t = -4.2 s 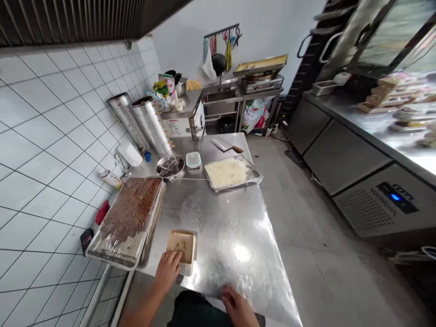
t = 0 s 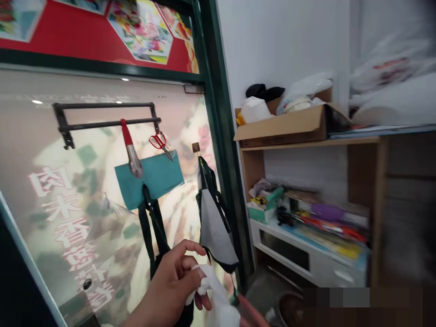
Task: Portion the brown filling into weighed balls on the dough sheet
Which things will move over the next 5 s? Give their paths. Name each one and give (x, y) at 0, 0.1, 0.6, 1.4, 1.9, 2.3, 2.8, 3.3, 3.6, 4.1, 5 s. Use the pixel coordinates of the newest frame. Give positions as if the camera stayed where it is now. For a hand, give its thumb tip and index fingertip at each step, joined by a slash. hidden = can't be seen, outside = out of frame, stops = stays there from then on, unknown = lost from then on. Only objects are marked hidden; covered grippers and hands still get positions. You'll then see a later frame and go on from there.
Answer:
white disposable glove: (217, 298) (235, 326) outside outside outside outside outside outside outside outside outside
left hand: (206, 266)/(204, 257) (227, 287)/(225, 300) (250, 317)/outside outside outside (242, 308)/(234, 301) outside/(267, 313) outside/(252, 321) outside/(250, 326) outside outside

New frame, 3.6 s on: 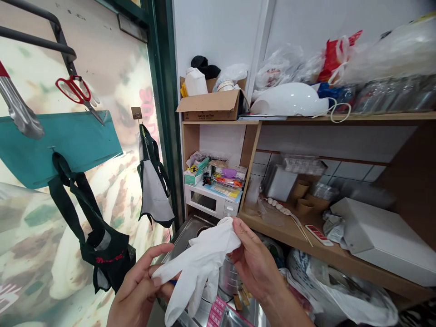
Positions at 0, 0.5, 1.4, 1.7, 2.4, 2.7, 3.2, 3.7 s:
white disposable glove: (203, 259) (202, 258) (195, 261) (203, 281) (215, 287) (190, 282) (193, 273) (190, 264)
left hand: (162, 272)/(170, 247) (161, 307)/(176, 259) (195, 258)/(195, 261) (190, 266)/(192, 271) (164, 265)/(164, 262) (189, 262)/(189, 259) (185, 262)/(182, 250) (195, 275)/(200, 269)
right hand: (233, 219)/(228, 220) (233, 222)/(228, 224) (198, 283)/(189, 284) (223, 266)/(198, 267) (243, 252)/(233, 249) (203, 269)/(202, 268) (204, 260)/(203, 262) (195, 265)/(192, 267)

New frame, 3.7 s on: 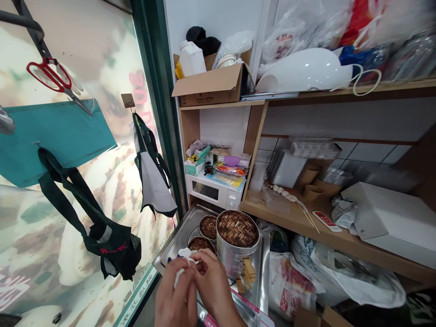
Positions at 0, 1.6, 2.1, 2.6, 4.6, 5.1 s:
white disposable glove: (185, 259) (173, 227) (151, 221) (163, 203) (158, 221) (79, 190)
left hand: (190, 271)/(196, 264) (175, 226)/(182, 226) (165, 238)/(177, 243) (178, 220)/(176, 219) (165, 189)/(168, 181) (91, 156)/(86, 152)
right hand: (192, 259)/(188, 261) (172, 254)/(172, 259) (157, 254)/(160, 263) (169, 241)/(165, 237) unknown

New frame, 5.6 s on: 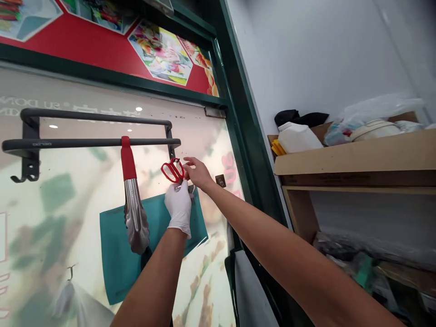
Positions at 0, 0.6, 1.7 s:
white disposable glove: (178, 207) (168, 202) hidden
left hand: (185, 180)/(186, 185) (176, 175)/(180, 182) unknown
right hand: (183, 164)/(183, 160) (205, 154)/(207, 158) unknown

